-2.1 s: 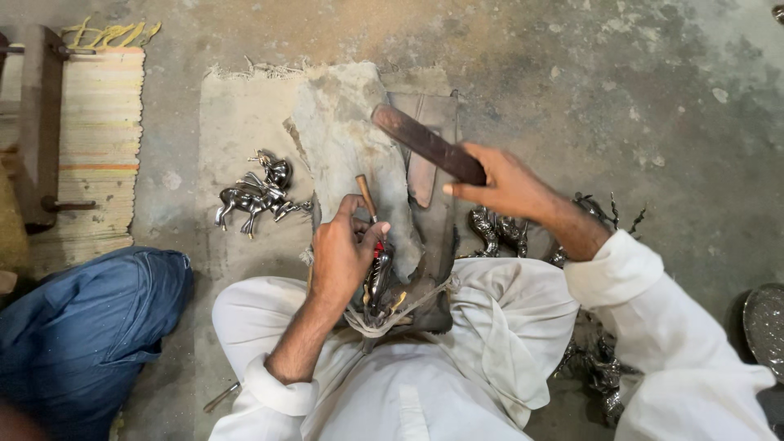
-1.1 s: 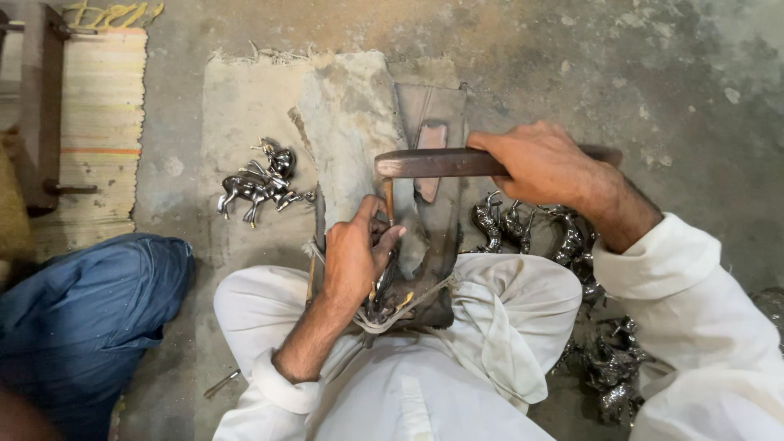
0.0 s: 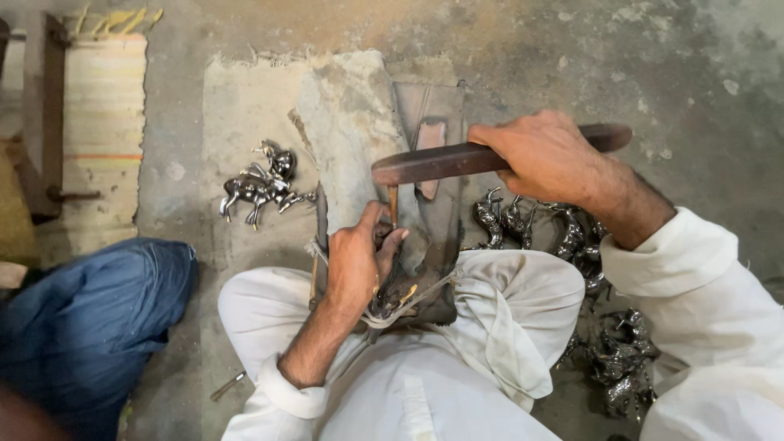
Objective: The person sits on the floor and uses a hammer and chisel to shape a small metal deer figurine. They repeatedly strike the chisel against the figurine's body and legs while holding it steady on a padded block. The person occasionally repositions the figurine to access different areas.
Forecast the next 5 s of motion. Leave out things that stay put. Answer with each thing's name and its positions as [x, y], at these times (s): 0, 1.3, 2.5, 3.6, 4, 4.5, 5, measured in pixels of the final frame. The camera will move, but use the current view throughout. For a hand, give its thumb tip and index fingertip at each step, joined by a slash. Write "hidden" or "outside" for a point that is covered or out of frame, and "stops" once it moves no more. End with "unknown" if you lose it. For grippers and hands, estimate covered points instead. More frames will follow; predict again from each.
dark wooden mallet stick: [496, 156] [488, 147] [520, 165] [518, 173] [511, 156] [522, 173] [524, 169]
small chisel: [393, 208] [393, 214] [389, 220] [401, 226] [402, 226] [391, 225] [389, 226]
left hand: [404, 231]/[386, 216] [406, 235]/[388, 220] [401, 239]/[389, 215] [407, 241]/[395, 222] [407, 244]/[397, 228] [400, 243]/[387, 223] [402, 245]/[385, 225]
right hand: [505, 170]/[480, 140] [503, 165]/[488, 140] [530, 180]/[514, 151] [521, 181]/[501, 153] [526, 186]/[512, 161] [529, 187]/[525, 165] [526, 183]/[505, 156]

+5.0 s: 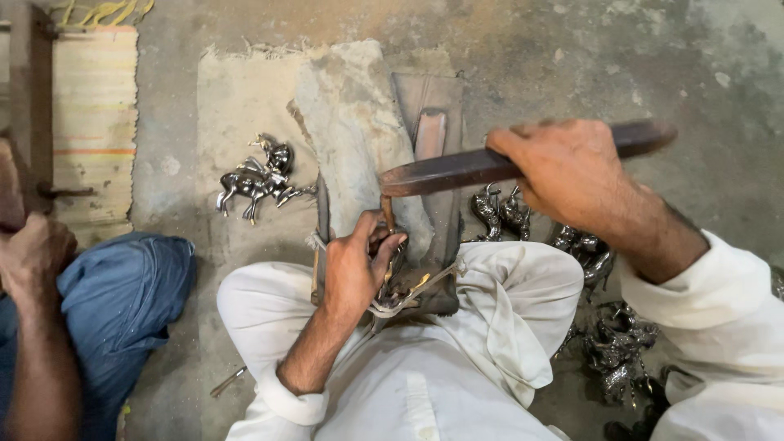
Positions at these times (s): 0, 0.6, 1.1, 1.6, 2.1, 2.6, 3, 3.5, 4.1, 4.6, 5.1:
dark wooden mallet stick: [524, 159] [501, 151] [518, 140] [512, 171] [523, 164] [512, 175] [541, 165] [545, 173] [538, 189] [530, 213] [532, 205]
small chisel: [390, 218] [394, 218] [399, 227] [394, 223] [400, 228] [408, 237] [386, 224] [402, 234] [410, 239] [400, 226] [412, 235]
left hand: [402, 237]/[385, 217] [404, 238]/[388, 220] [403, 244]/[395, 226] [399, 243]/[392, 222] [402, 247]/[397, 226] [396, 255]/[406, 230] [398, 242]/[386, 226] [399, 246]/[402, 227] [411, 251]/[409, 232] [396, 241]/[403, 214] [408, 249]/[409, 232]
right hand: [526, 173]/[505, 146] [517, 173]/[505, 144] [518, 168]/[524, 136] [527, 184]/[517, 159] [535, 184]/[514, 154] [525, 193]/[514, 168] [527, 188]/[545, 166] [530, 184]/[542, 157] [545, 206]/[539, 175] [535, 217]/[522, 191] [537, 205]/[535, 181]

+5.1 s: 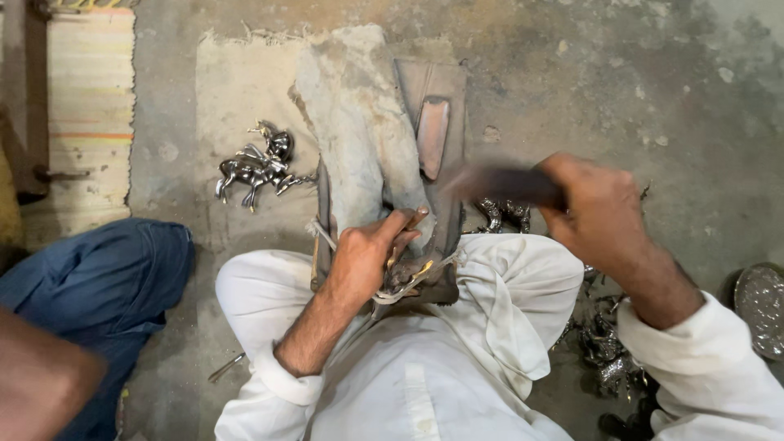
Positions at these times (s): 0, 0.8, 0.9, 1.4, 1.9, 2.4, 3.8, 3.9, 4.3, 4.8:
dark wooden mallet stick: [539, 187] [479, 277] [479, 277] [459, 331] stops
small chisel: [412, 225] [382, 271] [378, 277] [357, 311] [356, 349] [349, 285] [261, 289] [299, 297] [335, 312] [379, 330]
metal deer figurine: [401, 256] [401, 256] [401, 256] [401, 256] [405, 246] [521, 204] [479, 181] stops
metal deer figurine: [247, 172] [247, 172] [247, 172] [247, 172] [247, 172] [247, 172] [280, 219] [343, 241] [417, 236] [397, 236]
grey rope strap: [388, 299] [388, 299] [388, 299] [388, 297] [361, 329] [392, 260] [370, 260] [372, 258] [376, 250] [378, 307]
left hand: [408, 239]/[409, 222] outside/[474, 429] [436, 427]/[425, 426] [386, 319]/[373, 266] [374, 339]/[356, 329] [352, 269]/[348, 251] [289, 269]/[294, 267] [329, 284]/[334, 280] [370, 277]/[378, 240] [377, 327]/[389, 306]
right hand: [538, 196]/[537, 172] [471, 297]/[479, 273] [470, 293]/[479, 268] [462, 255]/[456, 240] [427, 265]/[410, 266] [539, 219]/[528, 211] [422, 265]/[419, 216] [415, 278]/[398, 220] [438, 239]/[424, 244] [403, 241]/[390, 240]

